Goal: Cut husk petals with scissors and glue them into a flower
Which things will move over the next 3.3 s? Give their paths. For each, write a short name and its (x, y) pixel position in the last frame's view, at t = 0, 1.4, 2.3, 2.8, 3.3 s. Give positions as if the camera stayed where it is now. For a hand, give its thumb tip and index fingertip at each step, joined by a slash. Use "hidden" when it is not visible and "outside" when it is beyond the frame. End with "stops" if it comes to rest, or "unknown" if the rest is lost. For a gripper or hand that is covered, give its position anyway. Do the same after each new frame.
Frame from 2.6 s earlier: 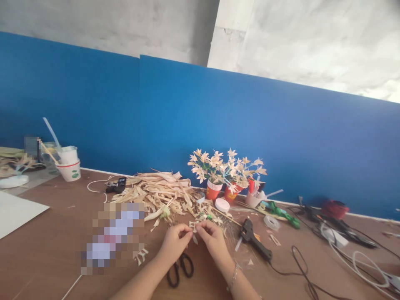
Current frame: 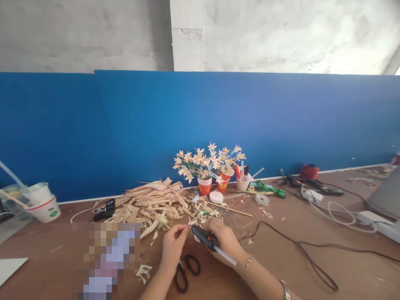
black hot glue gun: (206, 238) (205, 239) (244, 220) (247, 222) (247, 222)
right hand: (209, 241)/(208, 239) (212, 242)/(209, 239) (253, 228)/(251, 220) (204, 226)/(202, 228) (201, 223)/(194, 223)

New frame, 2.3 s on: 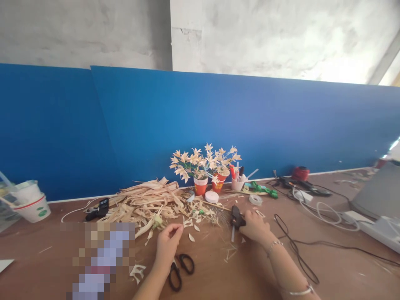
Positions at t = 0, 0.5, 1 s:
right hand: (246, 227)/(244, 219) (199, 226)/(197, 228) (196, 222)/(189, 222)

